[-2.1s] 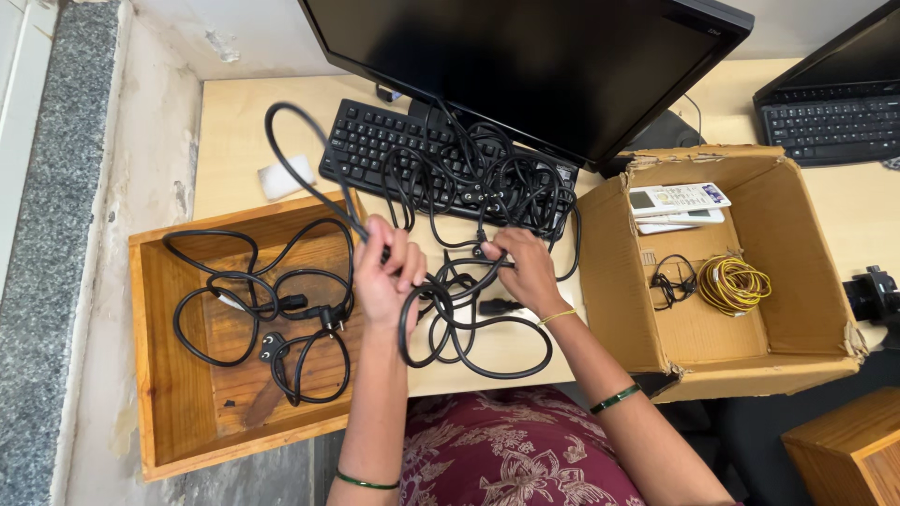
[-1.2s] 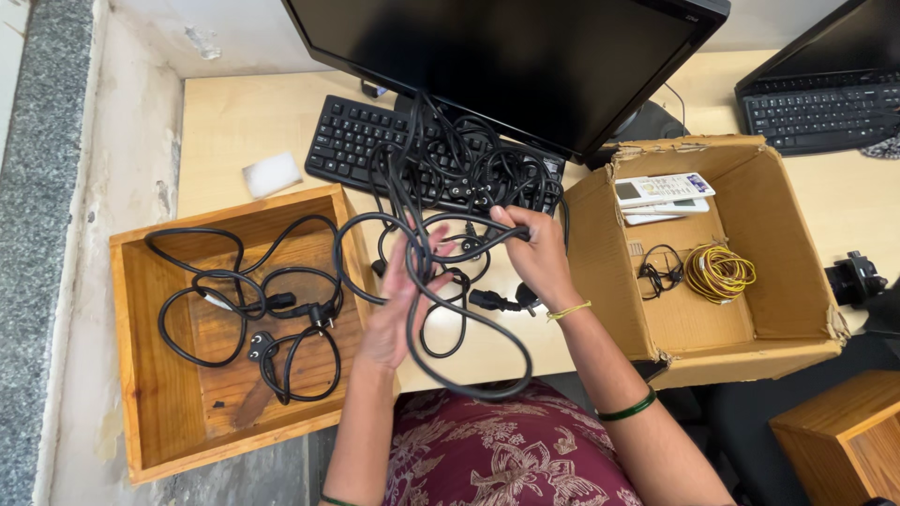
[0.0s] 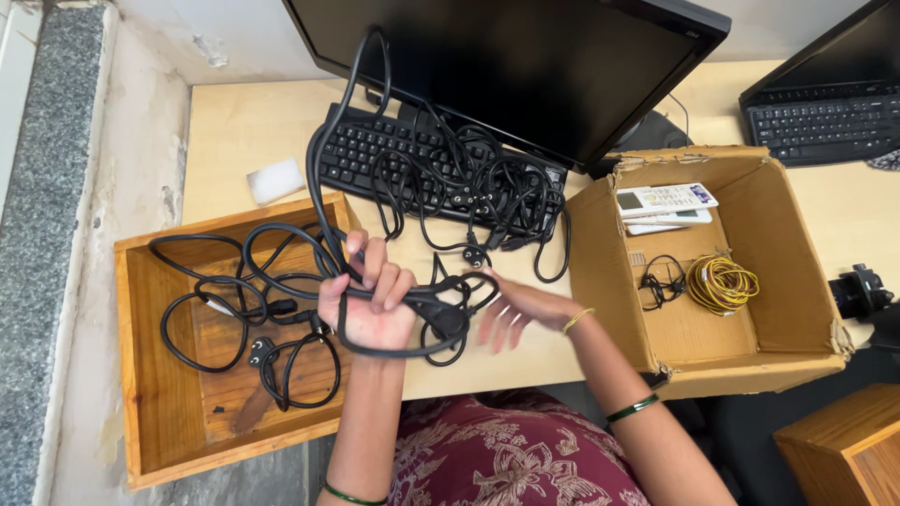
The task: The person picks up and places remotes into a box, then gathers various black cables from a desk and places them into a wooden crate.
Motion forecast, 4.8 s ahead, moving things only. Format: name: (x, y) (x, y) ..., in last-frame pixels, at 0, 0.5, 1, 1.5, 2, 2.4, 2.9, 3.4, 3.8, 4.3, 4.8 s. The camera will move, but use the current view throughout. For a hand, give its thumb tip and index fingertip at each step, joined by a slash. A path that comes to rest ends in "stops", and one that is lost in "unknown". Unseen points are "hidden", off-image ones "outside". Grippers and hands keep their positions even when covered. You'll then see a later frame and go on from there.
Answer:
long black power cable: (368, 281) (370, 294) (364, 299) (228, 328) (227, 320) (218, 320) (234, 333) (245, 328) stops
black power cable with bulky plug: (453, 288) (453, 288) (453, 288) (453, 288) (453, 288) (453, 288) (453, 288) (453, 288) (409, 308) (468, 285) (495, 292)
left hand: (342, 277)/(352, 252) (350, 313)/(386, 286) (367, 325)/(403, 317) (235, 364)/(247, 321) (221, 349)/(165, 350) (186, 358)/(64, 348) (273, 322)/(268, 267) (276, 285)/(272, 266) (371, 279)/(381, 259) (403, 282)/(426, 225) (418, 262)/(380, 228)
right hand: (488, 268)/(468, 269) (483, 254)/(437, 252) (461, 240)/(414, 221) (293, 277)/(272, 263) (299, 338)/(279, 289) (334, 354)/(277, 315) (344, 325)/(322, 299) (436, 323)/(423, 278) (450, 313)/(448, 302) (513, 273)/(523, 266) (530, 289)/(548, 282)

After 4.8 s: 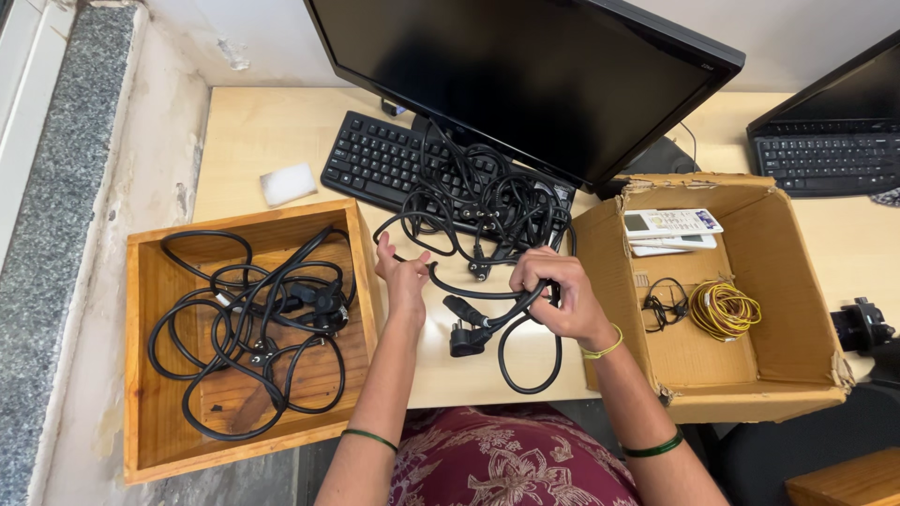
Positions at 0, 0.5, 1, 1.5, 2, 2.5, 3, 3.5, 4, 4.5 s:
black power cable with bulky plug: (499, 302) (514, 298) (505, 294) (499, 281) (486, 292) (442, 290) (245, 319) (232, 333) (239, 340) (239, 340)
left hand: (421, 269)/(385, 234) (431, 269)/(395, 257) (421, 240)/(413, 231) (409, 271)/(433, 252) (474, 332)/(473, 284) (438, 300)/(422, 285) (198, 350)/(198, 345) (224, 359)/(154, 367) (375, 289)/(308, 241) (453, 294)/(423, 243)
right hand: (531, 302)/(549, 295) (560, 283)/(571, 286) (555, 288)/(569, 289) (543, 286)/(525, 254) (495, 290)/(478, 232) (450, 293)/(447, 272) (340, 351)/(297, 282) (321, 363)/(284, 306) (425, 277)/(405, 266) (514, 247)/(526, 241)

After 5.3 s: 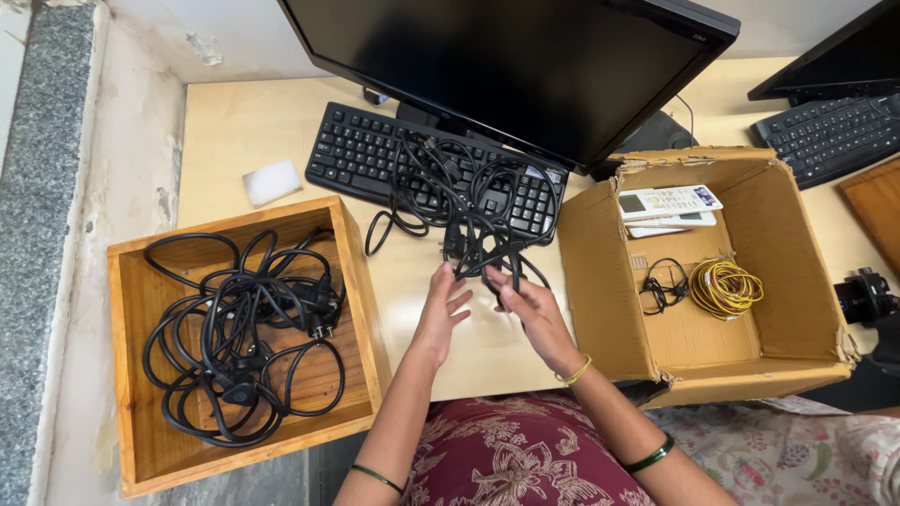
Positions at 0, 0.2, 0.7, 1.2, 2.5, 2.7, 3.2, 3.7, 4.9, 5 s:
tangled black power cable: (492, 253) (493, 265) (493, 287) (491, 284) (487, 308) (492, 315) (544, 292) (543, 291) (550, 290) (542, 295)
black power cable with pale tape: (411, 204) (411, 204) (411, 204) (411, 204) (412, 243) (409, 242) (393, 237) (404, 247) stops
left hand: (447, 268)/(445, 265) (441, 267)/(436, 267) (451, 268)/(449, 268) (462, 299)/(451, 282) (431, 267)/(417, 265) (416, 257)/(422, 254) (375, 258)/(384, 256) (427, 282)/(386, 266) (495, 326)/(476, 299) (489, 322)/(487, 301)
right hand: (505, 291)/(491, 274) (507, 304)/(490, 291) (527, 315)/(510, 321) (510, 312)/(514, 312) (501, 318)/(493, 293) (509, 325)/(495, 302) (562, 303)/(562, 287) (559, 296)/(557, 283) (608, 259)/(574, 269) (599, 261)/(567, 271)

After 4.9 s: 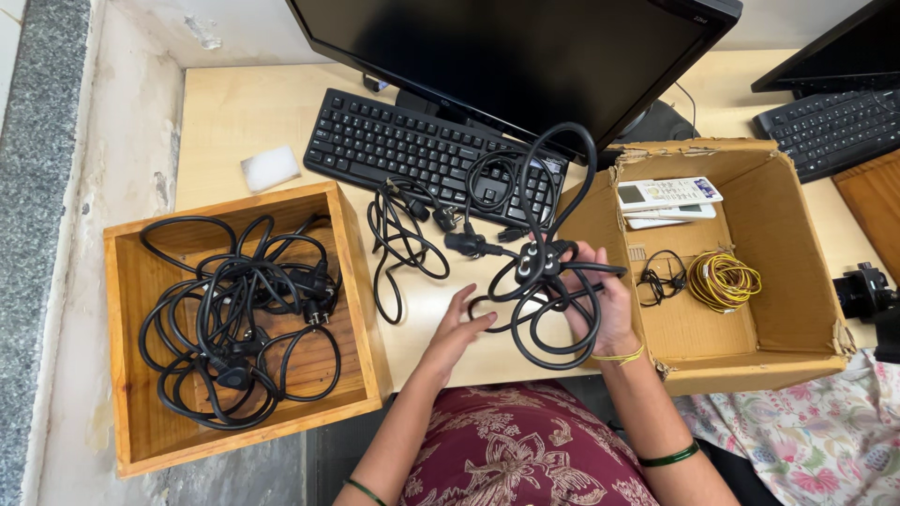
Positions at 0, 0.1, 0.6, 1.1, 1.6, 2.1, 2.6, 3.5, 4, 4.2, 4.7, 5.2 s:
tangled black power cable: (546, 278) (538, 284) (516, 295) (495, 287) (486, 288) (485, 299) (484, 294) (461, 279) (225, 309) (235, 333) (235, 323) (254, 316)
left hand: (491, 315)/(473, 288) (485, 311)/(483, 291) (483, 300)/(483, 278) (472, 298)/(470, 301) (470, 315)/(459, 316) (455, 326)/(442, 325) (461, 314)/(451, 313) (433, 312)/(429, 311) (228, 355)/(229, 348) (226, 368)/(224, 360) (225, 345)/(203, 324) (192, 320)/(163, 304)
right hand: (604, 248)/(569, 258) (595, 249)/(562, 260) (534, 295)/(527, 285) (526, 277)/(506, 258) (561, 253)/(527, 264) (516, 284)/(497, 274) (514, 287)/(499, 274) (516, 287)/(510, 251) (507, 286)/(491, 270) (502, 287)/(486, 273) (501, 292)/(488, 278) (508, 282)/(501, 267)

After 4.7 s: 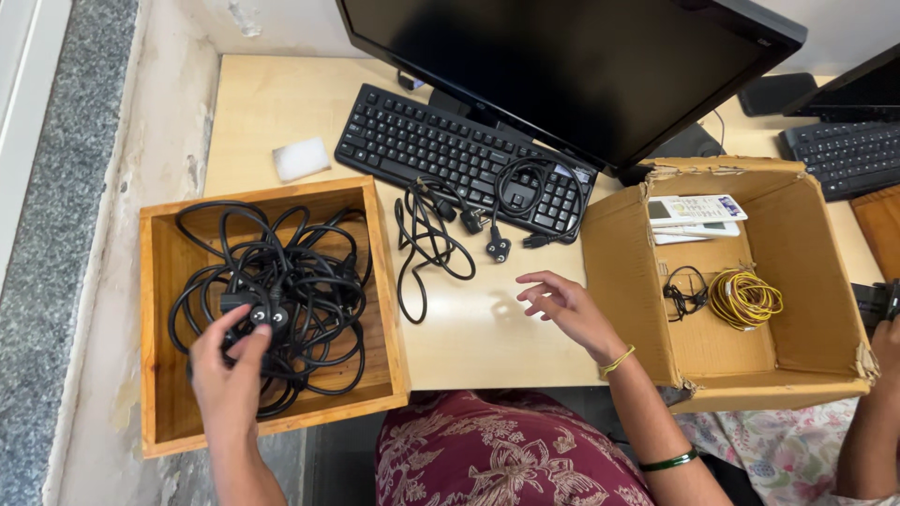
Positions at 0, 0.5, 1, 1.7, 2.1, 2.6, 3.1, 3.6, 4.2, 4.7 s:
tangled black power cable: (274, 306) (299, 303) stops
black power cable with pale tape: (429, 242) (429, 242) (429, 242) (442, 234) (465, 249) (518, 283) (528, 289) (537, 296) (546, 280) (536, 287)
left hand: (263, 327)/(242, 305) (243, 299)/(214, 281) (452, 238)/(414, 189) (435, 252)/(444, 212) (451, 262)/(468, 224) (498, 311)/(523, 257) (502, 295)/(521, 244) (502, 309)/(499, 246) (507, 307)/(507, 281) (513, 304)/(505, 287)
right hand: (534, 297)/(521, 283) (543, 288)/(536, 272) (538, 302)/(529, 286) (545, 310)/(536, 296) (540, 308)/(532, 286) (520, 315)/(527, 280) (570, 284)/(551, 282) (580, 288)/(575, 287) (598, 290)/(593, 301) (588, 287)/(583, 290)

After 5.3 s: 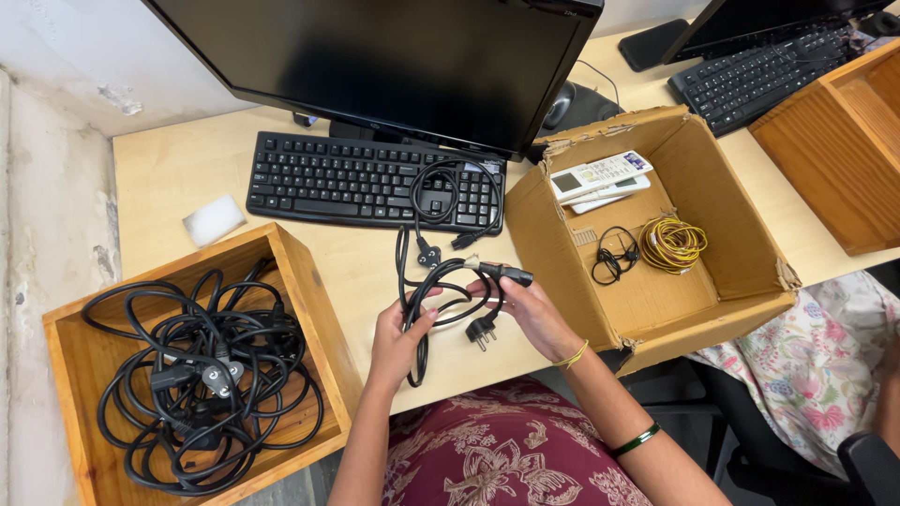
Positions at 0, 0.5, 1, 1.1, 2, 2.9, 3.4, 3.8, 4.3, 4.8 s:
black power cable with pale tape: (447, 292) (437, 294) (471, 291) (467, 290) (398, 301) (157, 360) (167, 357) stops
short black power cable: (446, 198) (446, 198) (446, 198) (446, 198) (446, 198) (446, 198) (443, 212) (457, 217) (446, 267) (462, 281)
left hand: (437, 313)/(440, 295) (426, 320)/(429, 294) (408, 297)/(415, 274) (425, 313)/(430, 278) (406, 319)/(409, 275) (187, 419)/(162, 400) (142, 430)/(102, 411) (243, 332)/(242, 321) (458, 281)/(453, 267) (419, 274)/(429, 281)
right hand: (502, 280)/(480, 273) (472, 311)/(462, 291) (514, 259)/(520, 263) (514, 253)/(515, 259) (435, 322)/(427, 280) (448, 274)/(440, 248) (433, 239)/(437, 228) (450, 247)/(444, 231) (451, 296)/(453, 286) (482, 283)/(470, 287)

